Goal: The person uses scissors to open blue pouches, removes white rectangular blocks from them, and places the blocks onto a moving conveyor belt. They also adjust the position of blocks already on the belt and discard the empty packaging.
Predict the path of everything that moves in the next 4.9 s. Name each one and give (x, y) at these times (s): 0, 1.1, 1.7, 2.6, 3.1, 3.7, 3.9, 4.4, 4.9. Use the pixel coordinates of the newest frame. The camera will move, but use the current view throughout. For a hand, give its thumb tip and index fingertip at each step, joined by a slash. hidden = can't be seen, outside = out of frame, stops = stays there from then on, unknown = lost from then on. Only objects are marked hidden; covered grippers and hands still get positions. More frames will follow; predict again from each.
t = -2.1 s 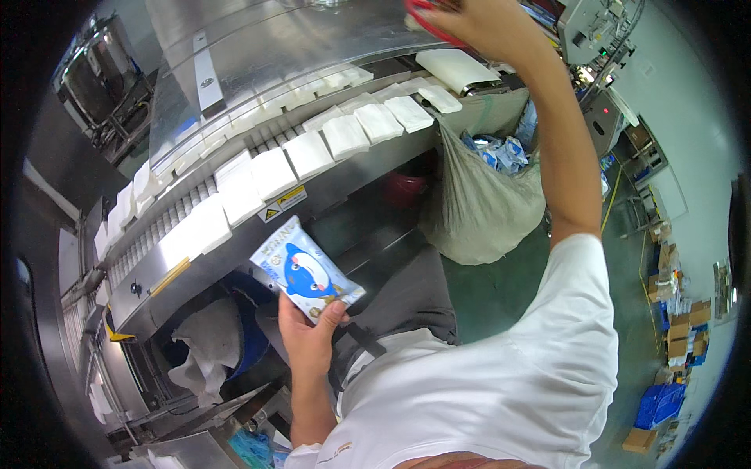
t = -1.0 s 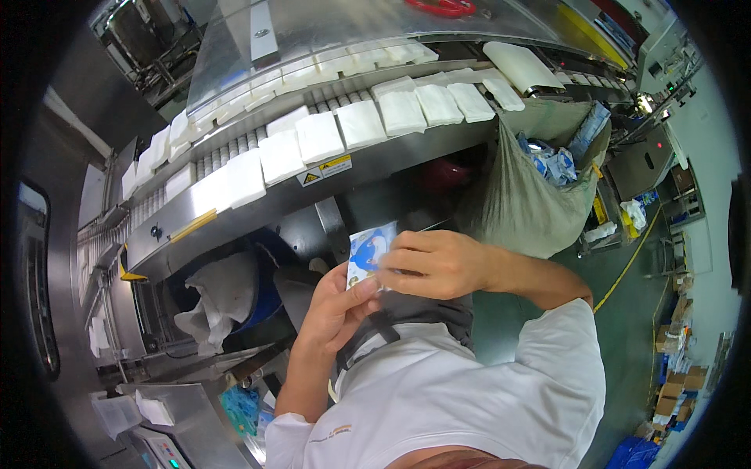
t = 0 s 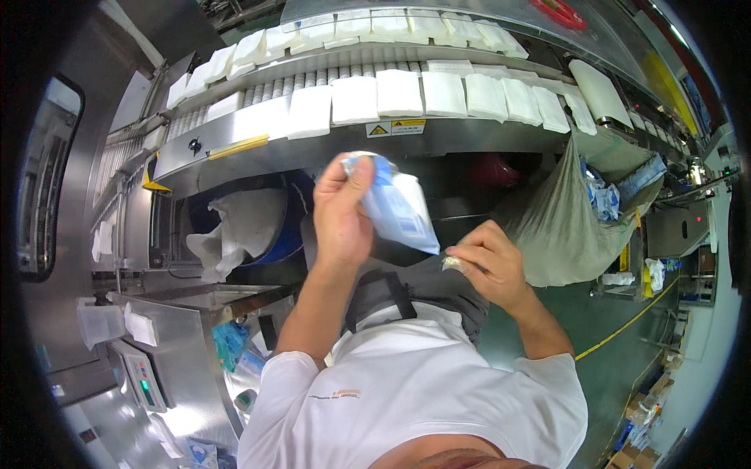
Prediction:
blue whale-print pouch: (395, 205) (456, 221) (442, 220) (386, 269) (449, 229) hidden hidden hidden hidden
blue whale-print pouch: hidden hidden hidden hidden hidden hidden hidden (183, 428) (364, 235)
left hand: (356, 160)/(371, 162) (447, 183)/(455, 188) (428, 164)/(444, 172) (366, 233)/(375, 237) (434, 203)/(444, 200) (335, 267)/(319, 248) (206, 377)/(193, 379) (187, 426)/(177, 438) (345, 264)/(341, 220)
right hand: (456, 261)/(456, 251) (477, 222)/(477, 204) (512, 198)/(502, 182) (554, 41)/(556, 41) (538, 166)/(531, 143) (574, 159)/(580, 147) (506, 195)/(500, 178) (412, 234)/(399, 219) (390, 220)/(392, 223)

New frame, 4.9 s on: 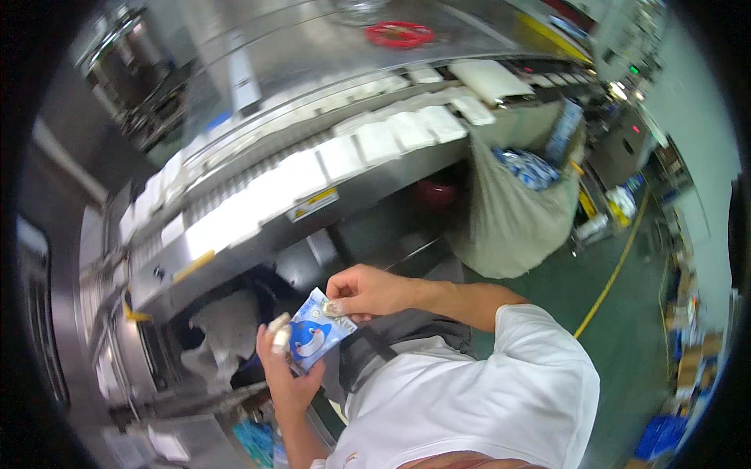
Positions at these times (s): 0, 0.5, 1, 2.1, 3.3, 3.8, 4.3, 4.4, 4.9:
red-handled scissors: (397, 34) (397, 34) (390, 33) (420, 296) (379, 64) stops
blue whale-print pouch: (315, 329) (304, 319) (315, 313) (293, 295) (334, 314) (358, 298) (349, 307) (327, 299) (346, 298)
left hand: (312, 358)/(288, 326) (340, 323)/(320, 311) (350, 328)/(326, 309) (335, 310)/(311, 294) (355, 335)/(347, 315) (321, 332)/(321, 296) (329, 273)/(336, 273) (279, 266)/(292, 265) (325, 273)/(326, 269)
right hand: (330, 310)/(334, 311) (347, 315)/(356, 307) (399, 31)/(405, 17) (427, 320)/(413, 290) (367, 168)/(350, 135) (394, 294)/(387, 291) (383, 299)/(377, 295) (390, 310)/(384, 309) (389, 288)/(378, 264)

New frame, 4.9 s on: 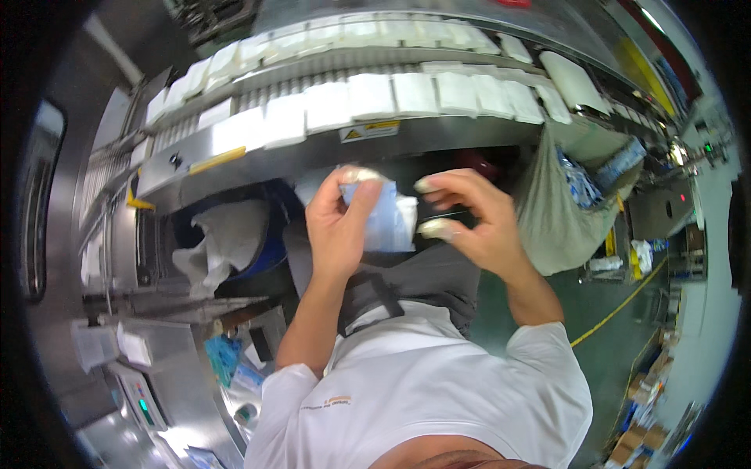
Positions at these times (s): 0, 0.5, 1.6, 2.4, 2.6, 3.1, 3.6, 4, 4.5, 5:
blue whale-print pouch: (381, 218) (384, 219) (371, 263) (396, 269) (406, 276) (387, 275) (390, 286) (383, 293) (359, 294) (315, 310)
white rectangular block: (407, 216) (413, 212) (410, 207) (454, 217) (450, 223) (433, 223) (434, 231) (436, 239) (402, 217) (356, 229)
left hand: (368, 183)/(371, 180) (356, 188)/(363, 186) (390, 222)/(390, 197) (433, 263)/(417, 204) (434, 243)/(426, 214) (412, 235)/(415, 215) (424, 243)/(421, 219) (425, 245)/(422, 229) (390, 256)/(381, 222) (336, 263)/(327, 234)
right hand: (434, 222)/(431, 192) (437, 216)/(439, 205) (439, 230)/(450, 177) (456, 220)/(462, 198) (451, 225)/(456, 202) (441, 236)/(436, 212) (448, 244)/(444, 206) (450, 244)/(447, 196) (434, 217)/(432, 195) (381, 238)/(372, 220)

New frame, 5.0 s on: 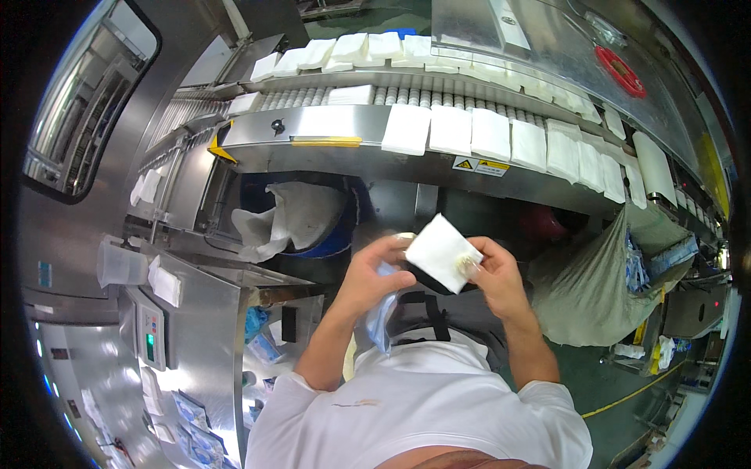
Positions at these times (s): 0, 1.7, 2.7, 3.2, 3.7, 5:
blue whale-print pouch: (381, 314) (406, 274) hidden hidden hidden hidden
white rectangular block: hidden hidden hidden hidden (559, 175) (472, 232)
left hand: (417, 278)/(415, 248) (413, 218)/(408, 205) (473, 304)/(473, 290) (457, 300)/(456, 286) (526, 245)/(507, 192) (471, 236)/(465, 211)
right hand: (464, 267)/(459, 248) (397, 317)/(405, 252) (574, 121)/(581, 104) (576, 108)/(577, 99) (593, 171)/(578, 154) (506, 240)/(500, 212)

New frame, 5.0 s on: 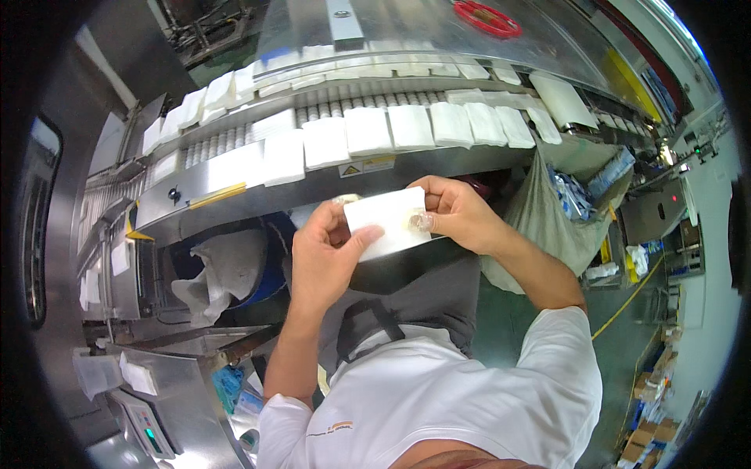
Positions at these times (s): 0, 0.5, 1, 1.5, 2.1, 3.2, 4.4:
white rectangular block: (387, 223) (286, 109) (307, 120) hidden hidden hidden hidden
white rectangular block: hidden hidden hidden (255, 138) (216, 149) (231, 270) (294, 223)
left hand: (378, 230)/(366, 207) (263, 112)/(245, 111) (185, 158)/(168, 160) (221, 236)/(205, 221) (199, 169)/(208, 157) (223, 284)/(215, 270) (278, 236)/(266, 215)
right hand: (417, 222)/(404, 196) (301, 104)/(300, 102) (305, 91)/(314, 90) (274, 136)/(279, 134) (233, 126)/(239, 116) (251, 140)/(253, 133) (317, 229)/(311, 208)

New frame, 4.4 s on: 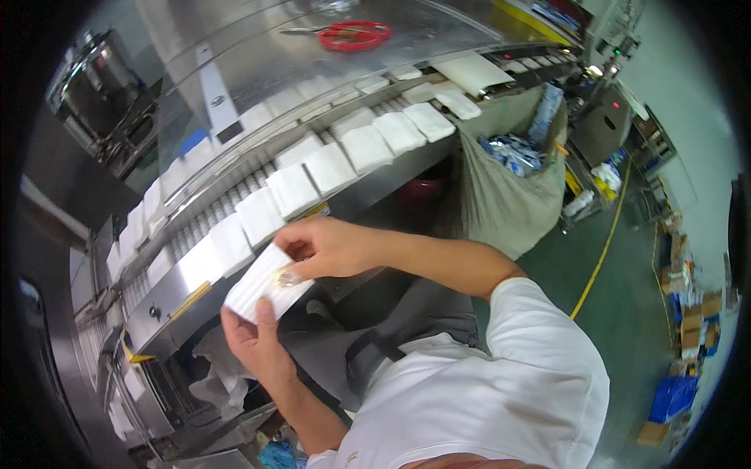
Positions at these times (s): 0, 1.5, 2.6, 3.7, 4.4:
white rectangular block: hidden hidden (311, 81) (353, 289) (370, 300)
left hand: (259, 302)/(242, 287) (325, 345)/(311, 331) (325, 344)/(308, 330) (355, 286)/(338, 273) (363, 303)/(347, 287)
right hand: (288, 282)/(276, 266) (358, 115)/(351, 88) (327, 80)/(318, 66) (381, 284)/(367, 260) (382, 282)/(373, 274)

